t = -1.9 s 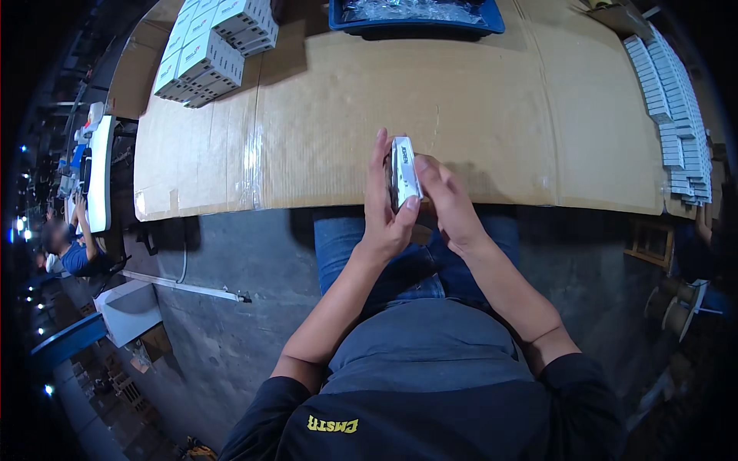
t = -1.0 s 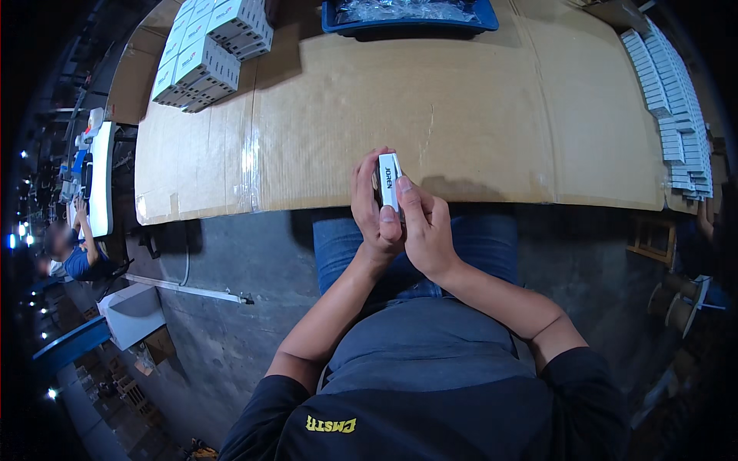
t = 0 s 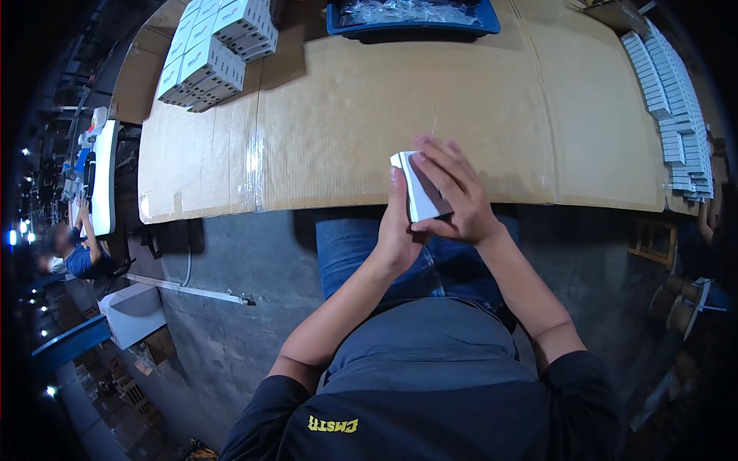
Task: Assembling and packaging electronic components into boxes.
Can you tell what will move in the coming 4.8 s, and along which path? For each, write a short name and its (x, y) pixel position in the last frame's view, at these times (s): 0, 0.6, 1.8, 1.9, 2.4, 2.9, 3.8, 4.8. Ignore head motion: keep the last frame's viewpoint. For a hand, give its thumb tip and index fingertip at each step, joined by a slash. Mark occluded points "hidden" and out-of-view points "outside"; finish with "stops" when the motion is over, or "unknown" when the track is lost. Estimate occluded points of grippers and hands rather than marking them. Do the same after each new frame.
white square plastic housing base: (406, 184) (425, 164) (399, 162) (400, 163) (394, 164) (418, 168) (387, 179) (386, 139)
white square plastic cover: (428, 187) (439, 162) (412, 158) (413, 159) (407, 159) (432, 166) (417, 164) (459, 118)
left hand: (385, 171)/(426, 164) (435, 183)/(422, 157) (405, 163)/(410, 150) (407, 165)/(414, 152) (402, 167)/(404, 149) (431, 202)/(397, 136) (370, 176)/(382, 141) (386, 165)/(356, 118)
right hand: (411, 228)/(416, 159) (466, 194)/(429, 144) (426, 185)/(417, 157) (428, 184)/(420, 155) (428, 182)/(417, 153) (428, 169)/(419, 151) (428, 183)/(419, 167) (460, 134)/(465, 117)

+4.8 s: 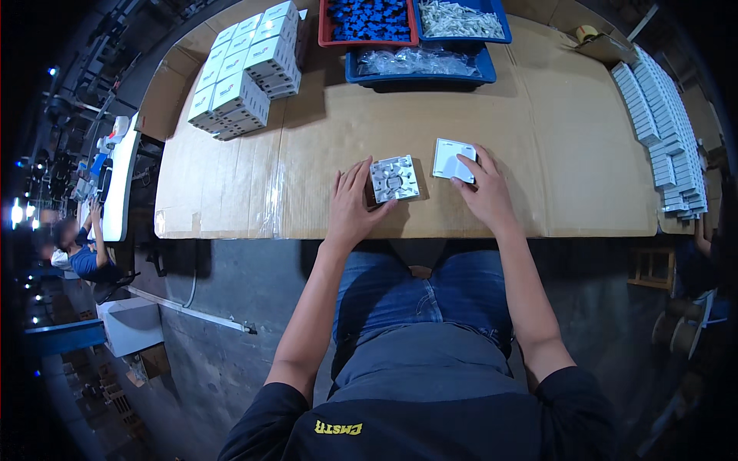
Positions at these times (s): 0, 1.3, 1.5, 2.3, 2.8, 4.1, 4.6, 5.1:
white square plastic cover: (454, 160) (460, 175) stops
small clear plastic bag: hidden hidden hidden (448, 121) (428, 167) (421, 183) (420, 180) (427, 182)
left hand: (392, 203)/(368, 160) (388, 202)/(373, 160) (391, 202)/(375, 161) (395, 176)/(389, 162) (406, 173)/(412, 173) (415, 185)/(414, 179) (413, 190)/(414, 180) (428, 197)/(423, 192)
right hand: (459, 176)/(463, 160) (474, 56)/(469, 50) (468, 57)/(464, 52) (463, 125)/(464, 106) (453, 166)/(449, 155) (426, 185)/(424, 177) (425, 185)/(422, 179) (439, 179)/(437, 173)

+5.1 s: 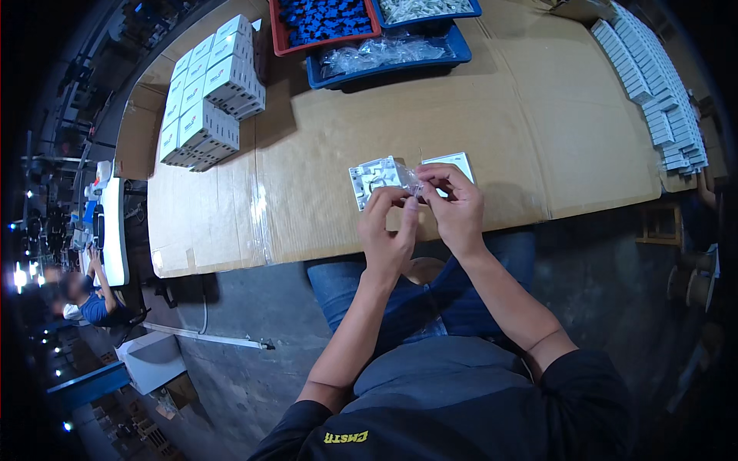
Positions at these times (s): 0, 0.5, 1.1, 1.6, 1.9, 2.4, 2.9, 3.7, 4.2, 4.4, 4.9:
small clear plastic bag: (412, 186) (410, 184) (414, 194) (406, 203) (420, 220) (423, 228) (421, 214) (431, 216) stops
small white wall plug: hidden hidden hidden hidden hidden hidden hidden hidden hidden outside (427, 146)
left hand: (415, 202)/(410, 197) (394, 186)/(400, 187) (409, 218)/(410, 181) (407, 207)/(412, 196) (413, 211)/(427, 214) (416, 207)/(429, 220) (408, 186)/(431, 216) (421, 197)/(446, 217) (422, 196)/(448, 216) (420, 196)/(446, 216) (417, 189)/(448, 209)
right hand: (425, 180)/(422, 173) (423, 183)/(418, 173) (419, 192)/(417, 173) (431, 188)/(420, 180) (425, 197)/(401, 201) (426, 226)/(390, 206) (442, 87)/(437, 91) outside outside outside (431, 140)/(432, 140)

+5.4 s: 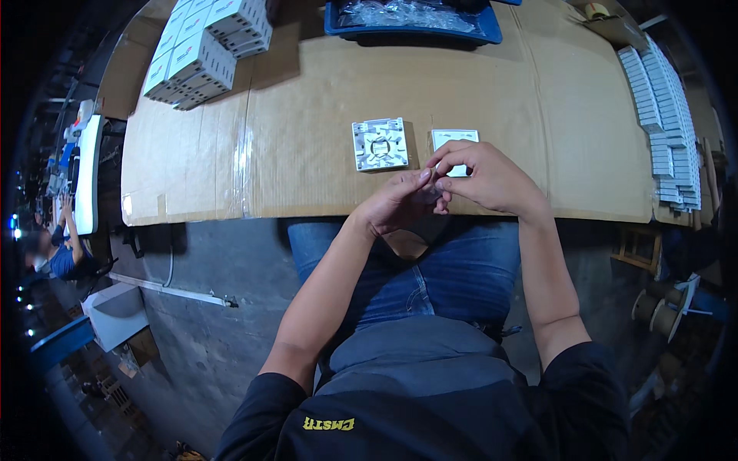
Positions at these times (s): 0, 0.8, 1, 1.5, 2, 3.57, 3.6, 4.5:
right hand: (440, 181)/(438, 182) (419, 171)/(414, 173) (418, 177)/(414, 178) (458, 80)/(459, 92) outside (472, 132)/(470, 127) (463, 142)/(462, 137) (443, 179)/(436, 178)

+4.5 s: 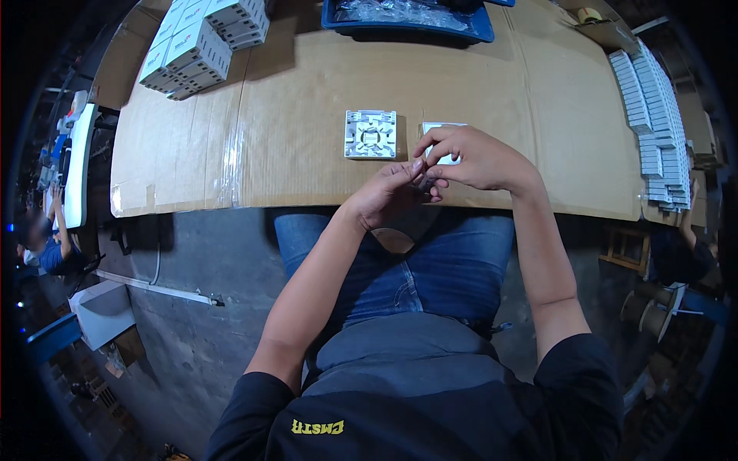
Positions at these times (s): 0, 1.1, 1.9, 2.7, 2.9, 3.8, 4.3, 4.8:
small white wall plug: hidden hidden hidden outside outside (445, 160) hidden hidden
right hand: (434, 170)/(427, 169) (418, 168)/(408, 173) (460, 18)/(459, 22) outside outside (450, 150)/(448, 149) (433, 179)/(430, 173) (427, 179)/(419, 180)

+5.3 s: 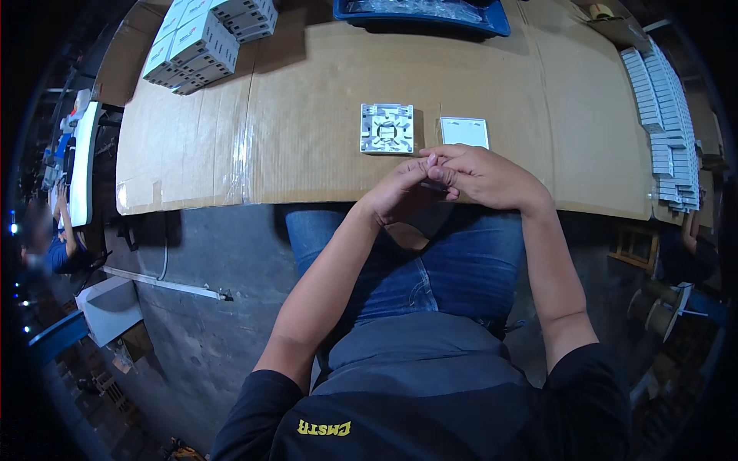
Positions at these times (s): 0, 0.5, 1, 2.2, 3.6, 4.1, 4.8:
left hand: (433, 155)/(454, 174) (420, 145)/(453, 167) (421, 146)/(456, 169) (426, 142)/(462, 162) (433, 153)/(453, 163) (423, 144)/(459, 166) (429, 152)/(462, 181)
right hand: (433, 175)/(427, 181) (451, 133)/(445, 135) outside (482, 135)/(478, 127) (441, 160)/(428, 154) (477, 58)/(474, 62) outside

